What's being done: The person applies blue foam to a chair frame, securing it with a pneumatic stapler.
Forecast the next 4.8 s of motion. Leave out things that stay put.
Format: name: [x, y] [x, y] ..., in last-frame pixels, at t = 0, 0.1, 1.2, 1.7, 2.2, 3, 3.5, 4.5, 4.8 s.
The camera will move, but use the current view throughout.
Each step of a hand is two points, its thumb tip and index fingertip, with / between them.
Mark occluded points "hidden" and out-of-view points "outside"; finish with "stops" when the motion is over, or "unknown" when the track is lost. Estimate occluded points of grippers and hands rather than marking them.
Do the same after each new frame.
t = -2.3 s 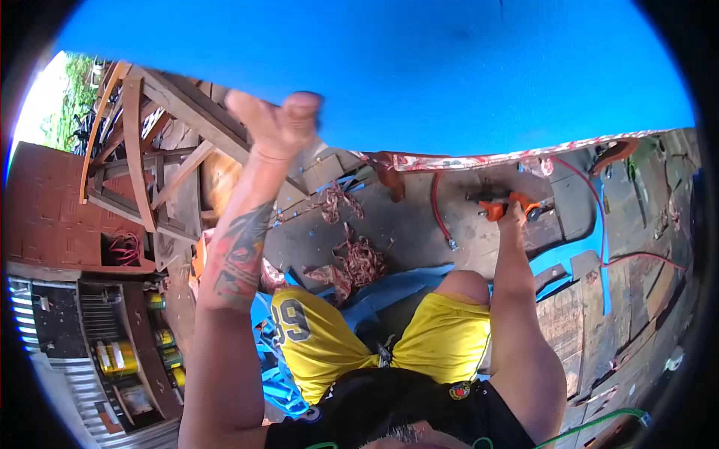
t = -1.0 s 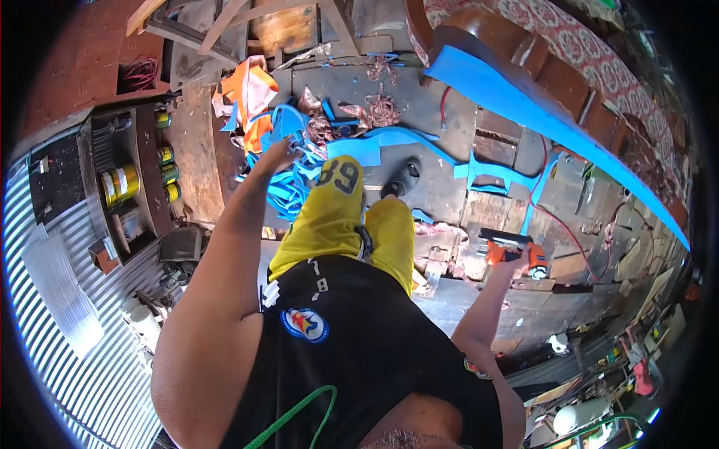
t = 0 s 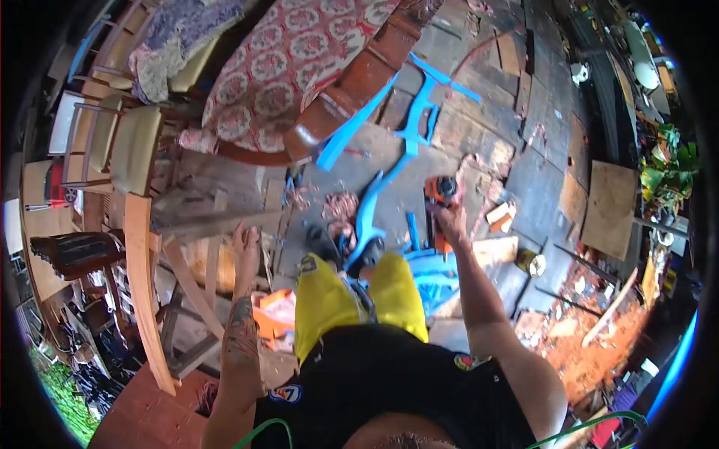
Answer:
orange pneumatic stapler: [443, 205] [433, 201] [390, 187] [393, 194] stops
left hand: [253, 231]/[248, 225] [253, 206]/[246, 198] [309, 175]/[296, 139] [303, 273]/[307, 263] [286, 289]/[290, 276] [329, 173]/[323, 165] [323, 176]/[322, 188] [323, 152]/[344, 152] [321, 153]/[337, 149]
right hand: [430, 204]/[434, 207] [422, 200]/[426, 204] [396, 179]/[393, 184] [435, 208]/[438, 199] [395, 289]/[393, 274] [321, 171]/[345, 152] [316, 163]/[321, 160] [370, 168]/[367, 161] [381, 167]/[377, 162]

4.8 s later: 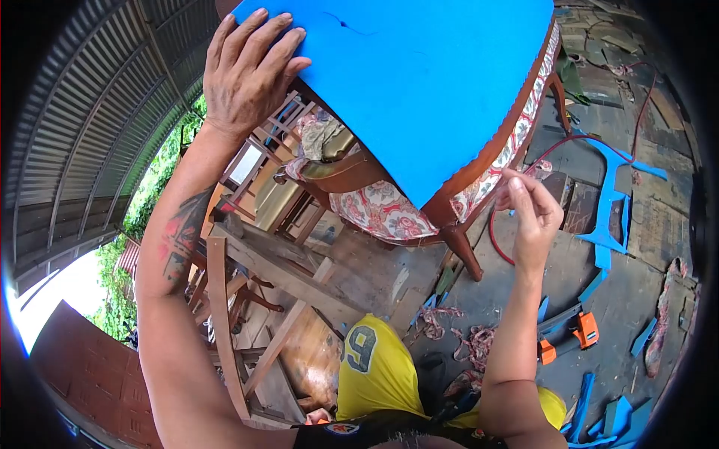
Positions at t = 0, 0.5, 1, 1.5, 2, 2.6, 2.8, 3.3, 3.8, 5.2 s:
red air hose: [565, 140] [565, 140] [565, 140] [565, 140] [565, 140] [565, 140] [565, 140] [565, 140] [565, 140] [524, 216]
left hand: [302, 55]/[305, 29] [284, 40]/[300, 26] [291, 44]/[302, 29] [290, 39]/[303, 24] [330, 104]/[378, 100] [399, 157]/[398, 141] [442, 230]/[441, 215] [445, 239]/[451, 228] [520, 281]/[526, 261] [226, 249]/[249, 221]
right hand: [515, 181]/[506, 172] [534, 178]/[521, 170] [536, 178]/[522, 169] [556, 177]/[537, 167] [527, 179]/[513, 177] [551, 249]/[545, 251] [562, 298]/[561, 299] [575, 329]/[584, 344] [568, 329]/[575, 350] [567, 337]/[564, 353]

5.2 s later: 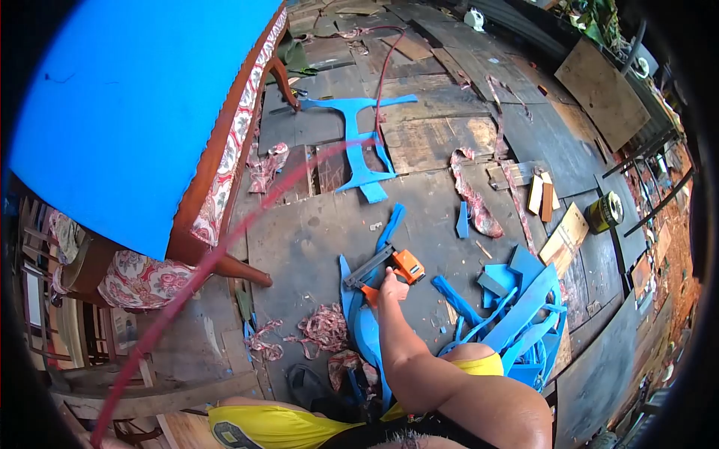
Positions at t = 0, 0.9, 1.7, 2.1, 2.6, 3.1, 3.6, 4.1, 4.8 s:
orange pneumatic stapler: [385, 273] [388, 268] [377, 278] [307, 232] [294, 235] [280, 251] [226, 246] [163, 261] [307, 252]
red air hose: [264, 204] [343, 286] [332, 215] [317, 263] [338, 291] [339, 303] [336, 316] [338, 310] [344, 316]
right hand: [388, 271]/[398, 282] [378, 261]/[389, 267] [391, 271]/[393, 270] [357, 192]/[363, 197] [357, 179]/[348, 186] [362, 187]/[345, 195] [353, 195]/[332, 184] [334, 210]/[319, 193] [361, 209]/[350, 213]

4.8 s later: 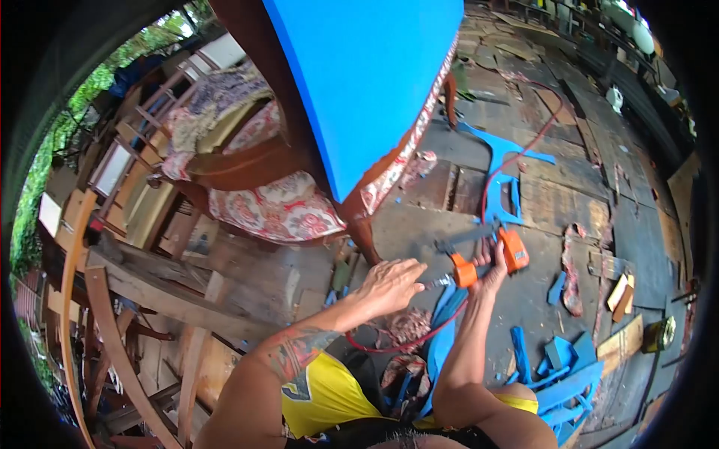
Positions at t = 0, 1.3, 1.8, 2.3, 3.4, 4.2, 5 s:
orange pneumatic stapler: [485, 254] [487, 288] [494, 221] [419, 224] [370, 147] [376, 123] [403, 224]
red air hose: [447, 322] [486, 241] [448, 339] [543, 236] [536, 196] [550, 187] [529, 224]
left hand: [421, 286]/[423, 266] [315, 45]/[335, 38] [308, 47]/[337, 44] [318, 51]/[335, 44] [309, 57]/[334, 46] [309, 55]/[333, 41] [309, 86]/[360, 88]
right hand: [503, 240]/[491, 239] [502, 279]/[496, 278] [505, 219]/[493, 200] [400, 253]/[394, 260] [336, 138]/[327, 167] [354, 90]/[339, 91] [392, 219]/[373, 200]

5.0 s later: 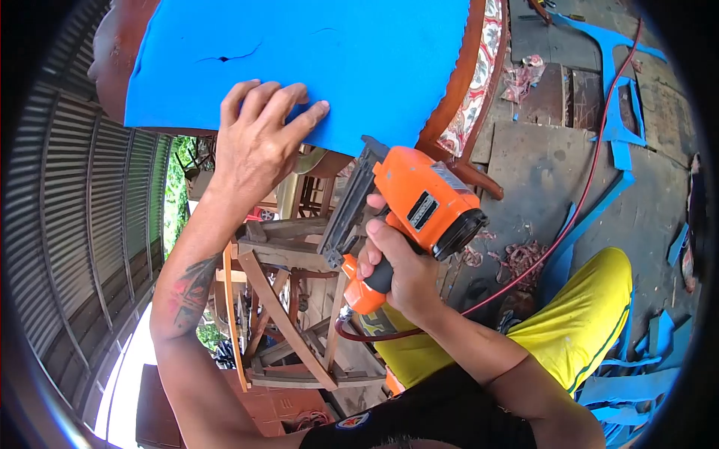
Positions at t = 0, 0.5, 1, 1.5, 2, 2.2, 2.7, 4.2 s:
orange pneumatic stapler: [399, 219] [392, 221] [396, 214] [385, 208] [367, 188] [365, 189] [358, 184] [416, 202]
red air hose: [583, 200] [575, 210] [578, 212] [570, 205] [567, 194] [567, 193] [574, 200] [568, 221]
left hand: [290, 127]/[327, 103] [315, 116]/[335, 101] [319, 116]/[333, 102] [319, 120]/[330, 103] [314, 120]/[326, 104] [312, 120]/[326, 105] [311, 120]/[328, 102] [357, 130]/[369, 118]
right hand: [375, 224]/[372, 200] [364, 230]/[362, 205] [364, 223]/[364, 199] [351, 219]/[351, 196] [336, 188]/[336, 197] [335, 189]/[335, 197] [329, 183]/[334, 180] [391, 207]/[388, 191]

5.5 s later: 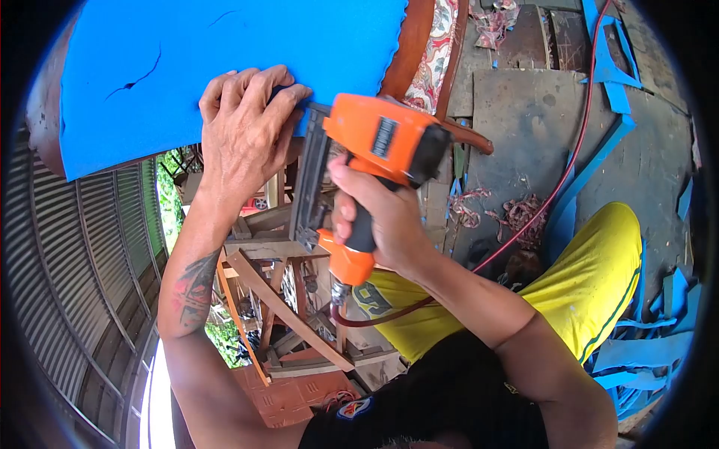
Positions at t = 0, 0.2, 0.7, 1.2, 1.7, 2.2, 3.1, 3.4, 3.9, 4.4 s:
orange pneumatic stapler: [359, 174] [430, 183] [464, 179] [413, 180] [386, 174] [385, 169] [485, 182] [468, 179] [453, 176] [417, 162]
red air hose: [567, 174] [579, 183] [583, 195] [580, 191] [568, 183] [563, 182] [579, 194] [576, 193] [572, 191] [568, 188]
left hand: [288, 112]/[300, 90] [295, 119]/[310, 93] [330, 118]/[342, 95] [329, 117]/[338, 100] [325, 118]/[332, 100] [325, 118]/[332, 97] [346, 117]/[355, 104] [354, 115]/[356, 103] stops
right hand: [338, 172]/[336, 167] [421, 179]/[407, 162] [452, 172]/[439, 157] [387, 188]/[382, 171] [359, 184]/[358, 180] [358, 173]/[357, 168] [478, 180]/[461, 164] [454, 185]/[440, 172] [431, 188]/[427, 175] [391, 180]/[392, 176]

